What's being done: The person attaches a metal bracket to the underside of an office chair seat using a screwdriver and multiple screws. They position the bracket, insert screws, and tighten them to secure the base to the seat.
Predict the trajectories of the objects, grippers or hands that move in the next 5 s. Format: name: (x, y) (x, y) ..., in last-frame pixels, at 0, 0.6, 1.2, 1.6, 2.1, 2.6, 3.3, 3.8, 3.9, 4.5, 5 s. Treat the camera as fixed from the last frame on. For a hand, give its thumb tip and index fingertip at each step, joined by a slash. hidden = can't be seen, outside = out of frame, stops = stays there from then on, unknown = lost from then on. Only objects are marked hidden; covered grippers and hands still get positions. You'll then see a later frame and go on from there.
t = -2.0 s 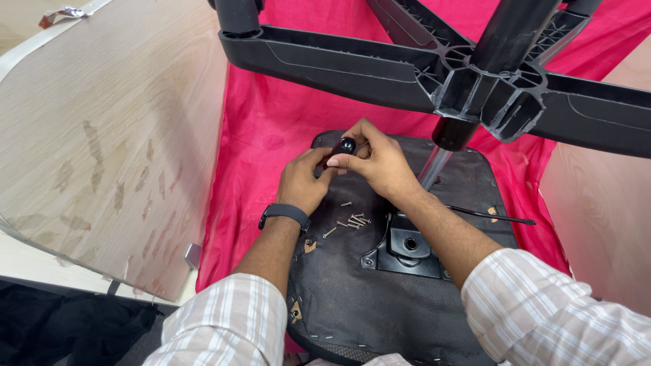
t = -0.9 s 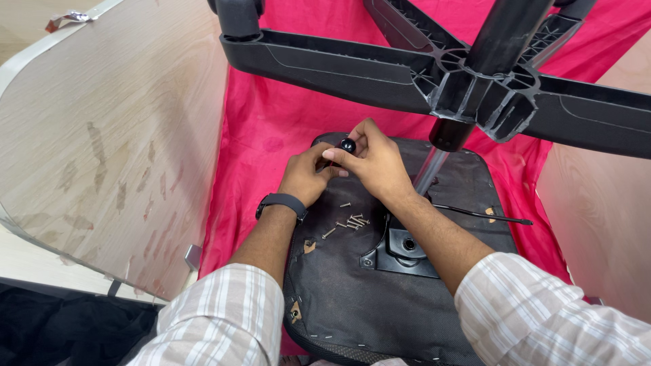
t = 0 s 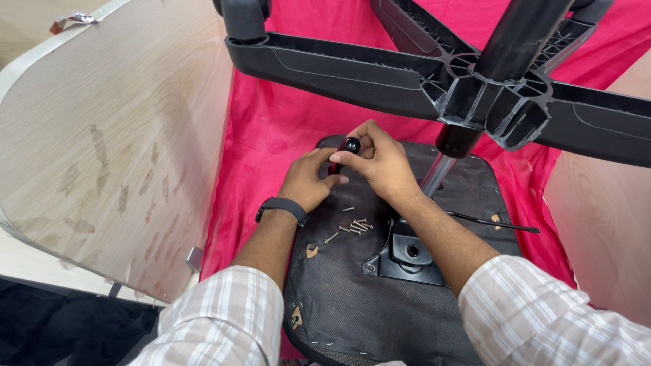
black-handled screwdriver: (341, 157) (344, 158) (355, 153) (354, 161) (334, 147) (337, 149) (338, 146) (339, 151) stops
left hand: (344, 177)/(340, 150) (346, 179)/(340, 163) (342, 167)/(343, 150) (354, 183)/(339, 164) (330, 165)/(331, 150) (339, 167)/(335, 156) (333, 164)/(337, 150) (333, 168)/(335, 155) (331, 171)/(335, 159) (336, 167)/(339, 151) (332, 169)/(337, 157)
right hand: (334, 157)/(350, 144) (334, 160)/(357, 147) (348, 152)/(361, 142) (344, 151)/(377, 151) (339, 147)/(335, 117) (328, 150)/(338, 124) (340, 144)/(341, 118) (332, 155)/(339, 130) (337, 154)/(333, 125) (335, 153)/(336, 130) (324, 159)/(327, 138)

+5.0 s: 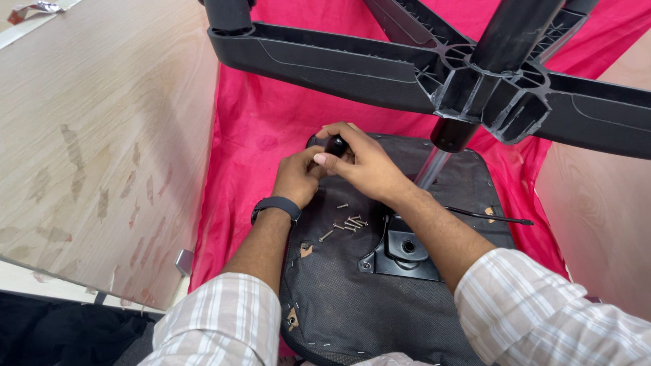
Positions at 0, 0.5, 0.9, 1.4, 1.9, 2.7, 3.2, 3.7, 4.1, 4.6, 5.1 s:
left hand: (326, 167)/(331, 155) (328, 169)/(330, 157) (333, 173)/(328, 168) (326, 173)/(329, 165) (328, 174)/(331, 163) (328, 171)/(328, 165) (338, 170)/(329, 166) (338, 168)/(331, 157) (341, 169)/(334, 158) (335, 165)/(326, 148) (341, 170)/(333, 159)
right hand: (318, 158)/(321, 135) (319, 158)/(322, 136) (310, 157)/(324, 136) (319, 166)/(315, 143) (319, 167)/(320, 146) (316, 158)/(335, 143) (331, 160)/(321, 141) (329, 162)/(329, 146) (332, 159)/(336, 148) (327, 158)/(331, 145) (327, 154)/(340, 150)

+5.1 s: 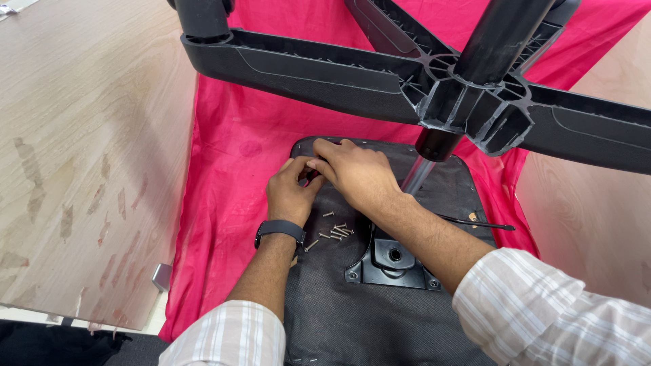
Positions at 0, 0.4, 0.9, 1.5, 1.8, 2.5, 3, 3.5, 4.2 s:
black-handled screwdriver: (309, 173) (322, 164) (313, 167) (311, 168) (311, 172) (309, 168) (306, 168) (307, 171) (308, 177)
left hand: (325, 178)/(316, 167) (321, 177)/(316, 162) (308, 182)/(314, 170) (314, 182)/(305, 166) (319, 186)/(306, 176) (315, 182)/(306, 177) (305, 183)/(305, 175) (311, 186)/(304, 170) (314, 187)/(306, 173)
right hand: (310, 164)/(323, 159) (325, 165)/(314, 134) (309, 173)/(314, 154) (309, 180)/(293, 146) (311, 181)/(294, 157) (303, 181)/(309, 156) (299, 182)/(308, 157) (307, 184)/(293, 162) (311, 182)/(311, 163)

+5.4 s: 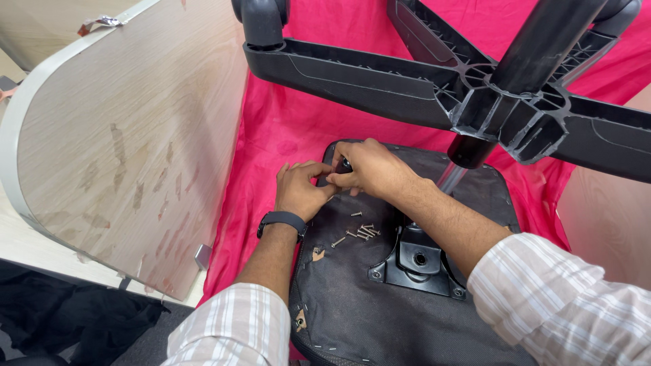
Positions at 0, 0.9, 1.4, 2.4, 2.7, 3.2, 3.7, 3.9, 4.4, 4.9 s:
left hand: (340, 186)/(333, 174) (339, 177)/(328, 166) (348, 189)/(336, 177) (346, 186)/(341, 177) (341, 183)/(340, 173) (339, 190)/(334, 180) (311, 181)/(330, 174) (311, 182)/(330, 176) (352, 193)/(346, 174) (341, 185)/(337, 174)
right hand: (329, 181)/(338, 169) (318, 163)/(338, 128) (344, 189)/(337, 172) (337, 174)/(345, 167) (339, 181)/(336, 163) (346, 195)/(335, 177) (337, 194)/(334, 180) (336, 194)/(334, 180) (343, 180)/(350, 173) (341, 193)/(339, 173)

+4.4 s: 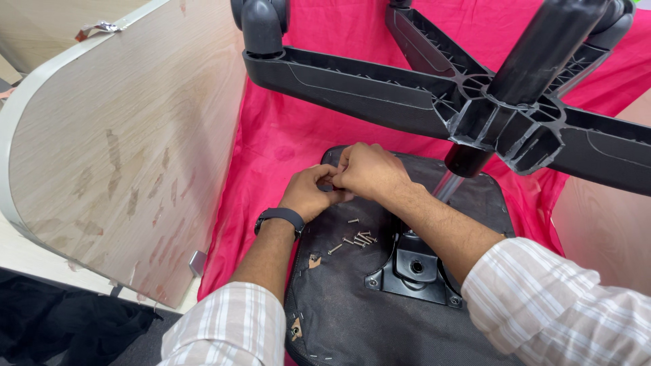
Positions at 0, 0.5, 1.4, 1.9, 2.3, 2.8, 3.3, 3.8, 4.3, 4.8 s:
black-handled screwdriver: (332, 181) (333, 175) (330, 168) (339, 179) (328, 186) (358, 192) (402, 213) (446, 243) (440, 245) (434, 229)
left hand: (349, 198)/(343, 179) (338, 190)/(334, 178) (334, 184)/(333, 179) (327, 225)/(310, 200) (327, 231)/(309, 201) (327, 226)/(315, 198) (359, 220)/(355, 217) (356, 230)/(361, 219) (338, 217)/(339, 215) (334, 217)/(336, 214)
right hand: (340, 185)/(347, 178) (338, 198)/(336, 178) (322, 190)/(325, 150) (350, 186)/(339, 174) (331, 189)/(335, 176) (358, 193)/(369, 177) (415, 235)/(415, 219) (448, 275)/(450, 266) (441, 273)/(446, 265) (432, 254)/(444, 249)

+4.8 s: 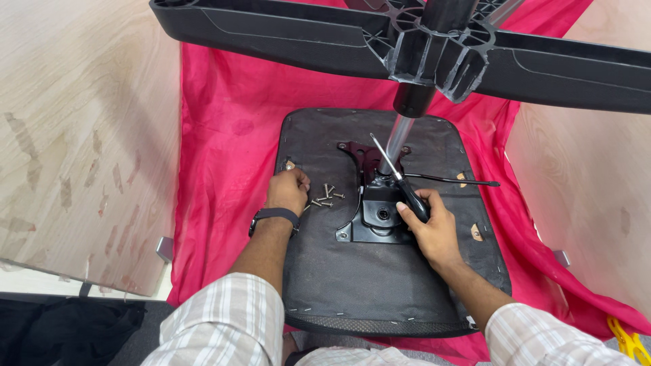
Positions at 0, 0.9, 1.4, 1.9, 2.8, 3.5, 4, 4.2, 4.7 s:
black-handled screwdriver: (401, 182) (403, 189) (402, 189) (401, 189) (380, 202) (380, 189) (385, 160) (382, 188) (423, 224)
silver screw: hidden (342, 236) (338, 206) (335, 179) (346, 229) (348, 235) stops
left hand: (303, 186)/(305, 183) (342, 239)/(344, 230) (319, 187)/(305, 175) (337, 183)/(332, 178) (349, 234)/(343, 228) (352, 239)/(346, 232) (345, 243)/(344, 235) (343, 242)/(348, 230) (347, 242)/(341, 238)
right hand: (400, 206)/(412, 200) (402, 209)/(415, 205) (401, 211)/(416, 205) (403, 210)/(417, 205) (387, 225)/(397, 214) (386, 221)/(401, 203) (397, 177)/(418, 160) (404, 174)/(415, 165) (450, 188)/(440, 191)

